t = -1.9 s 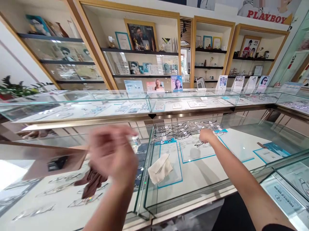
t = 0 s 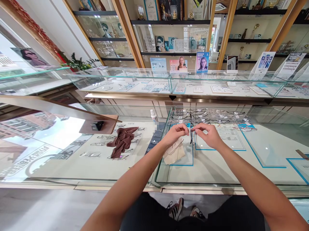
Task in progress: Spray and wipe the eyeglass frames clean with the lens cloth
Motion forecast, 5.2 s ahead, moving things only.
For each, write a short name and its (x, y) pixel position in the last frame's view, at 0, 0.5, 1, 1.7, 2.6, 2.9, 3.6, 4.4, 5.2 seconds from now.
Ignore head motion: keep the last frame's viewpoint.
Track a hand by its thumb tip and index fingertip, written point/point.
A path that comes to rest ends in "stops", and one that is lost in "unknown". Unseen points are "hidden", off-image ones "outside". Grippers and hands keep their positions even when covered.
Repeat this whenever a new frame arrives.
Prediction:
thin dark-rimmed eyeglasses: (191, 132) (190, 132) (190, 132) (193, 133) (200, 130) (200, 124) (194, 131) (212, 115) (213, 112)
left hand: (187, 133)/(186, 133) (185, 132)/(185, 132) (190, 129)/(187, 131) (191, 129)/(188, 131) (178, 121)/(174, 125) (182, 125)/(179, 126) (193, 132)/(188, 132) (176, 117)/(174, 118) (145, 114)/(145, 116)
right hand: (195, 130)/(192, 132) (194, 132)/(190, 134) (194, 131)/(191, 134) (192, 131)/(194, 133) (201, 129)/(205, 129) (205, 122)/(207, 123) (199, 128)/(199, 128) (216, 115)/(216, 114) (214, 115)/(215, 115)

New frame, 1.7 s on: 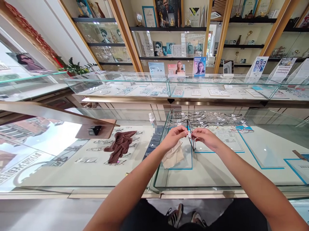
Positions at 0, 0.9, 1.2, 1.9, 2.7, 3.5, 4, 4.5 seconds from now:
thin dark-rimmed eyeglasses: (191, 136) (199, 133) (198, 127) (193, 134) (210, 117) stops
left hand: (190, 132)/(186, 134) (176, 124)/(172, 128) (180, 127)/(178, 129) (192, 134)/(187, 135) (174, 120)/(172, 121) (143, 118)/(143, 119) (146, 118)/(144, 119) (159, 119)/(156, 120)
right hand: (191, 134)/(193, 136) (199, 132)/(203, 132) (203, 124)/(205, 125) (198, 131)/(198, 131) (214, 117)/(214, 116) (212, 118)/(212, 117) stops

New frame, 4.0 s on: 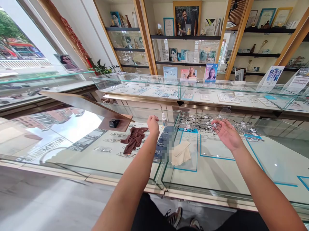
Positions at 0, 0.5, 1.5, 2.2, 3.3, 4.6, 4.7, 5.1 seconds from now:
thin dark-rimmed eyeglasses: (219, 121) (219, 121) (210, 131) (202, 140) (206, 137) (209, 134) stops
small white spray bottle: (164, 119) (164, 119) (184, 128) (187, 134) (174, 119) (166, 121) stops
left hand: (158, 117)/(155, 118) (168, 120)/(166, 121) (194, 129)/(189, 133) (193, 126)/(186, 140) (176, 118)/(177, 122) (181, 128)/(178, 129) (185, 133)/(182, 133) (187, 142)/(185, 142)
right hand: (220, 122)/(221, 122) (220, 123)/(220, 123) (211, 129)/(212, 132) (199, 137)/(201, 140) (207, 131)/(209, 133) (209, 127)/(211, 130) stops

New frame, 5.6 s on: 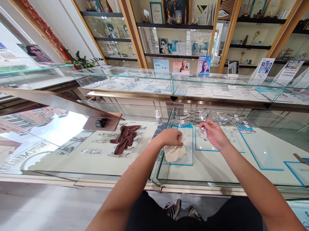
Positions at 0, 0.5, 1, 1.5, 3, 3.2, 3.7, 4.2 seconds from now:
beige lens cloth: (175, 151) (176, 148) (191, 134) (196, 137) (194, 143) stops
left hand: (181, 144)/(177, 141) (181, 137)/(177, 137) (190, 123)/(185, 126) (196, 129)/(194, 135) (198, 145)/(194, 135) (198, 144)/(194, 134) (201, 143)/(196, 132) (201, 145)/(197, 133)
right hand: (204, 123)/(206, 126) (205, 123)/(206, 126) (205, 123)/(206, 125) (201, 125)/(202, 128) (196, 135)/(199, 134) stops

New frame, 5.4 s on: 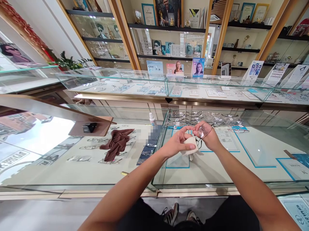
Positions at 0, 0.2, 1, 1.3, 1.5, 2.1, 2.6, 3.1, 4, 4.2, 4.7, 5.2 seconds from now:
thin dark-rimmed eyeglasses: (200, 137) (193, 130) (192, 132) (190, 133) (191, 134) (191, 134) (189, 136) (190, 135) (193, 134) (194, 134) (192, 136) (193, 133)
beige lens cloth: (190, 146) (186, 136) (188, 139) (187, 136) (185, 135) (186, 135) (183, 138) (184, 137) (189, 137) (189, 137) (189, 140) (183, 132)
left hand: (196, 146)/(193, 130) (193, 133)/(185, 126) (194, 133)/(194, 133) (190, 128)/(189, 134) (191, 130)/(188, 134) (192, 130)/(189, 137) (192, 129)/(186, 136) (192, 131)/(186, 137) (196, 137)/(192, 139) (196, 137)/(192, 138) (191, 130)/(190, 140) (179, 119)/(187, 127)
right hand: (192, 132)/(197, 131) (194, 128)/(193, 128) (192, 129)/(190, 131) (191, 129)/(192, 129) (190, 130)/(192, 133) (190, 131)/(193, 131) (190, 136)/(190, 138) (190, 136)/(190, 137) (193, 129)/(193, 130) (193, 129)/(193, 131) (193, 129)/(195, 132) (190, 132)/(191, 136)

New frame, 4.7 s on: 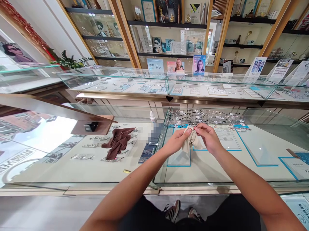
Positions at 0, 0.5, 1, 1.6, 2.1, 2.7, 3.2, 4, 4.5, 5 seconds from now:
thin dark-rimmed eyeglasses: (193, 135) (194, 132) (195, 139) (190, 141) (192, 137) (193, 136) (198, 134) (200, 135) (201, 137) (197, 138)
beige lens cloth: (190, 139) (184, 131) (187, 133) (182, 135) (185, 131) (182, 130) (178, 132) (171, 146) (171, 146) hidden
left hand: (193, 128)/(191, 139) (180, 117)/(188, 126) (188, 126)/(188, 131) (189, 126)/(184, 131) (193, 132)/(187, 128) (178, 117)/(181, 126) (179, 116)/(175, 125) (178, 128)/(176, 130) (177, 120)/(172, 131) (195, 143)/(190, 122)
right hand: (194, 128)/(197, 131) (191, 131)/(193, 134) (191, 133)/(193, 137) (187, 137)/(189, 141) (188, 135)/(190, 138) (193, 132)/(193, 134) (199, 128)/(201, 130) (199, 130)/(202, 132) (199, 133)/(203, 136) (198, 137)/(201, 140)

